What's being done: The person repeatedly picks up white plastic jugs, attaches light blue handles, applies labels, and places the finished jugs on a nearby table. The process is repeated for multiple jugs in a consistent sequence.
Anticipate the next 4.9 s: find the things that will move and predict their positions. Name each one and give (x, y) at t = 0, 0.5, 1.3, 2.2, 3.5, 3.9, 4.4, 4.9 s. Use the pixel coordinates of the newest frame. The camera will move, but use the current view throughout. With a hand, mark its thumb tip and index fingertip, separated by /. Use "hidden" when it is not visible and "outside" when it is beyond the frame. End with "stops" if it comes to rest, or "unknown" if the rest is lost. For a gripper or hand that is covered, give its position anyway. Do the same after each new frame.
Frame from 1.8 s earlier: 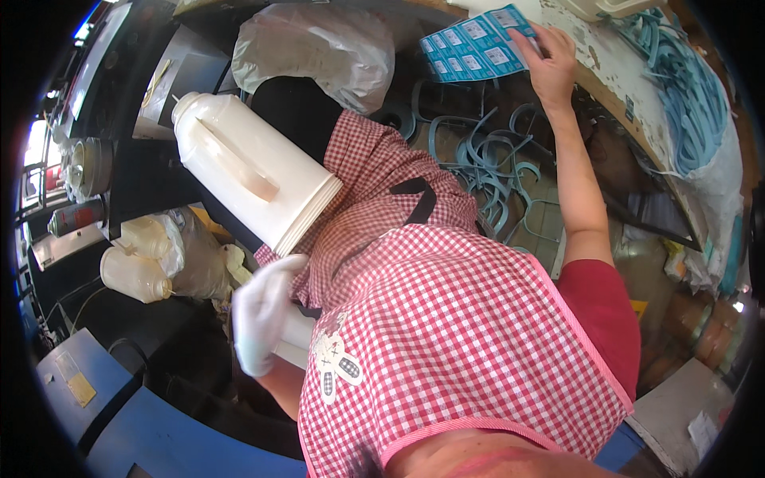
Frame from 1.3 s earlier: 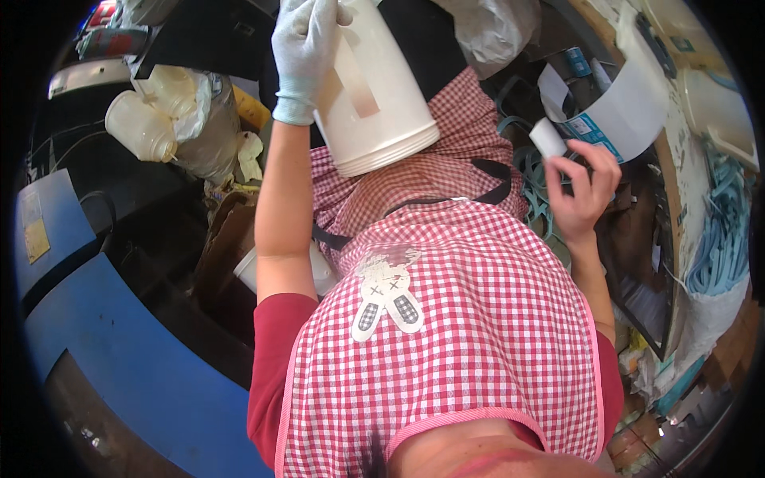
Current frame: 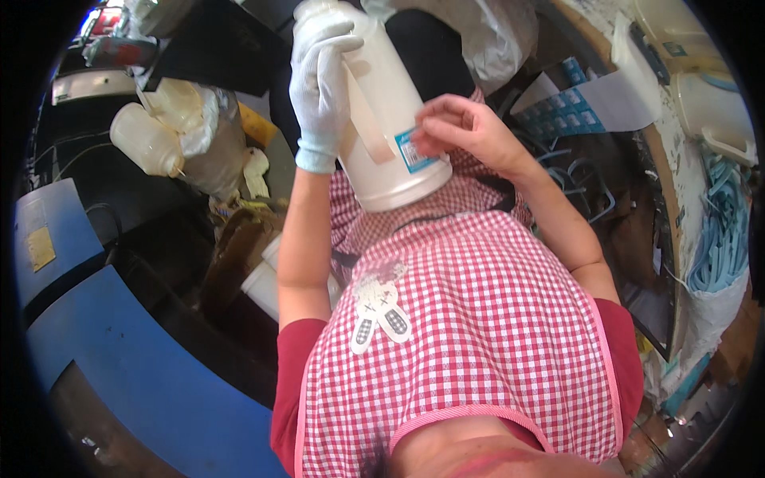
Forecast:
white plastic jug: (377, 114) (377, 107) (177, 112) (250, 90) (349, 111) (369, 114) (357, 73) (371, 90)
blue barcode label: (416, 149) (436, 178) (268, 70) hidden hidden hidden hidden hidden
small black knife: hidden outside outside outside outside outside (383, 55) (404, 15)
clear printed decal: hidden hidden hidden hidden hidden hidden (364, 76) (368, 58)
left hand: (327, 50)/(354, 36) (286, 3)/(336, 9) (90, 169)/(91, 154) (343, 90)/(298, 32) outside/(297, 5) outside (341, 85)/(348, 80) (324, 71)/(315, 79)
right hand: (422, 120)/(411, 116) (313, 3)/(328, 9) (422, 8)/(418, 7) (332, 92)/(301, 76) outside outside (384, 104)/(370, 69) (380, 41)/(388, 43)

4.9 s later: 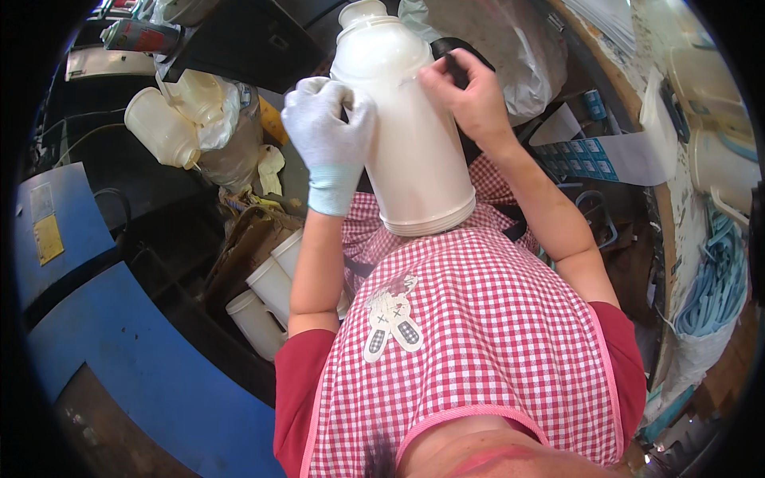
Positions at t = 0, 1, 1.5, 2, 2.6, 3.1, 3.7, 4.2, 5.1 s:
white plastic jug: (403, 122) (399, 128) (325, 67) (293, 3) (206, 42) hidden hidden hidden hidden
white plastic jug: hidden hidden hidden hidden hidden (704, 179) hidden outside (560, 144)
small black knife: (455, 69) (599, 29) (628, 14) stops
clear printed decal: (400, 84) (388, 103) hidden hidden hidden hidden hidden hidden hidden
left hand: (359, 98)/(348, 104) (291, 84)/(276, 97) (113, 165)/(80, 79) (247, 152)/(308, 115) (207, 181)/(254, 131) (119, 15)/outside unknown
right hand: (418, 75)/(425, 76) (576, 19)/(592, 24) (508, 27)/(471, 38) unknown

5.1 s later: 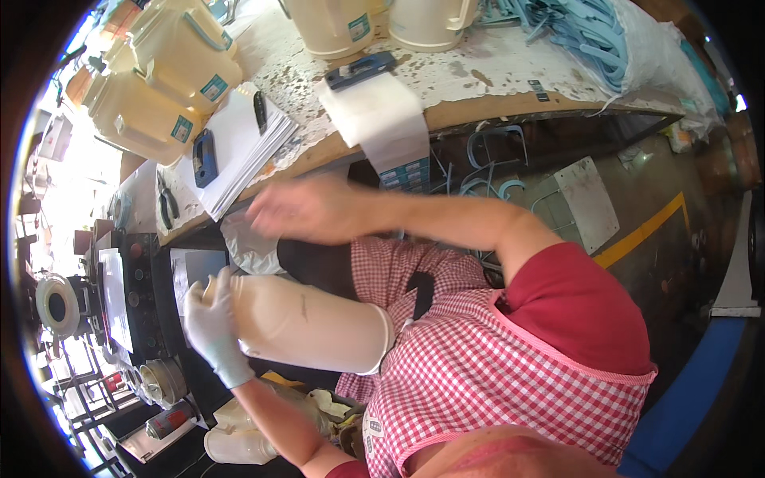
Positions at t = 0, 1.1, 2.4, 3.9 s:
white plastic jug: (305, 325) (285, 367) (331, 329) (436, 13)
light blue plastic handle: hidden (548, 26) (249, 299) hidden
left hand: (222, 275)/(196, 287) (318, 370)/(286, 380) (262, 368)/(254, 345) (405, 421)/(383, 420)
right hand: (268, 229)/(258, 208) outside (270, 285)/(265, 296) outside

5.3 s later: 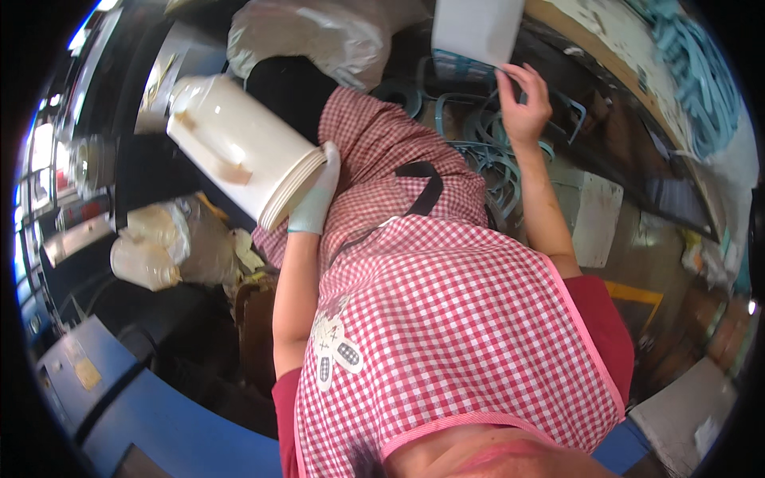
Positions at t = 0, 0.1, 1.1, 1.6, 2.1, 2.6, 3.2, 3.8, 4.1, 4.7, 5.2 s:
white plastic jug: (245, 149) (248, 144) (274, 157) (266, 151) (265, 157) (226, 133) (182, 182) (195, 214) (189, 200) (202, 182) (188, 189)
long sheet of blue labels: (475, 38) (479, 39) outside stops
blue barcode label: hidden hidden (291, 155) (282, 173) (341, 182) (283, 173) (208, 168) (190, 211) (201, 178) (211, 161) (235, 192)
left hand: (336, 152)/(325, 156) (339, 149)/(326, 154) (351, 149)/(325, 131) (337, 153)/(328, 141) (225, 251)/(247, 238) (137, 105)/(201, 66) (104, 201)/(120, 154) (116, 260)/(111, 203) (106, 223)/(118, 181) (113, 196)/(132, 156) (119, 206)/(127, 168)
right hand: (501, 74)/(509, 68) (503, 77)/(511, 72) (287, 152)/(288, 133) (267, 162)/(264, 166) (190, 112)/(199, 107) (160, 84)/(183, 93) unknown

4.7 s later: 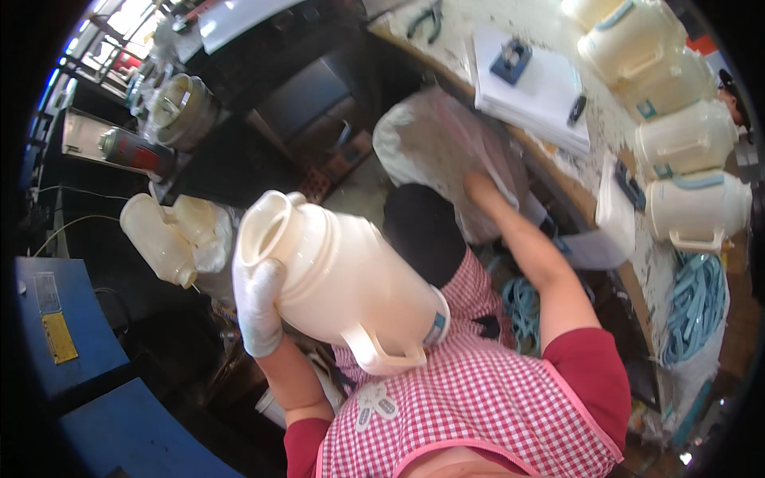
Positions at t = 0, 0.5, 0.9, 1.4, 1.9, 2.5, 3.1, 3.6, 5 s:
white plastic jug: (347, 284) (352, 301) (249, 375) (300, 306) (315, 292) (375, 272) (402, 275) (402, 275) (376, 262)
blue barcode label: (436, 329) (441, 359) hidden hidden hidden hidden hidden hidden hidden
small black knife: (577, 109) (577, 109) (577, 109) (577, 109) (577, 109) (580, 72) (574, 130) (635, 117) (446, 239)
left hand: (269, 266)/(277, 200) (284, 294)/(277, 222) (287, 403)/(193, 351) (374, 313)/(337, 285) (363, 314)/(327, 277) (319, 162)/(305, 178) (521, 148)/(519, 105) (529, 135)/(519, 111) (319, 199)/(319, 188)
right hand: (470, 185)/(469, 185) (464, 199)/(464, 192) (419, 195)/(416, 175) (365, 324)/(348, 317) (383, 343)/(355, 337) (580, 77)/(578, 81) (563, 132)/(561, 123) (635, 126)/(620, 113) (424, 242)/(423, 240)

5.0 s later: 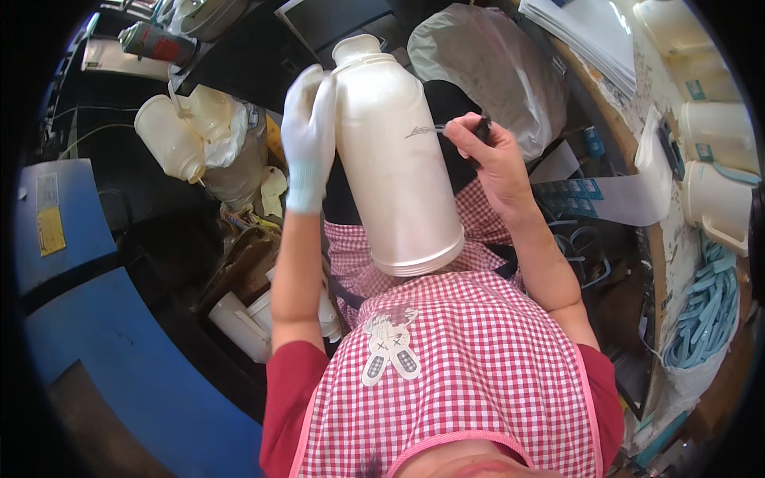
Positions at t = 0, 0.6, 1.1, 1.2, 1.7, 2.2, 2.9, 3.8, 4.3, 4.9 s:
white plastic jug: hidden hidden hidden hidden hidden hidden (508, 138) (390, 46) (432, 120) (392, 136)
white plastic jug: (394, 161) (399, 159) (393, 155) (382, 156) (409, 85) (243, 57) hidden hidden hidden hidden
small black knife: (476, 129) (436, 129) (615, 75) (633, 73) (652, 105) stops
clear printed decal: (421, 131) (389, 134) (374, 117) (351, 122) hidden hidden hidden hidden hidden hidden
left hand: (340, 74)/(343, 68) (371, 139)/(358, 142) (344, 35)/(335, 38) (358, 29)/(350, 28) (244, 188)/(255, 130) (224, 220)/(290, 168) unknown
right hand: (451, 129)/(449, 129) (395, 134)/(409, 130) (644, 95)/(650, 98) (633, 84)/(645, 82) (586, 39)/(551, 26) unknown

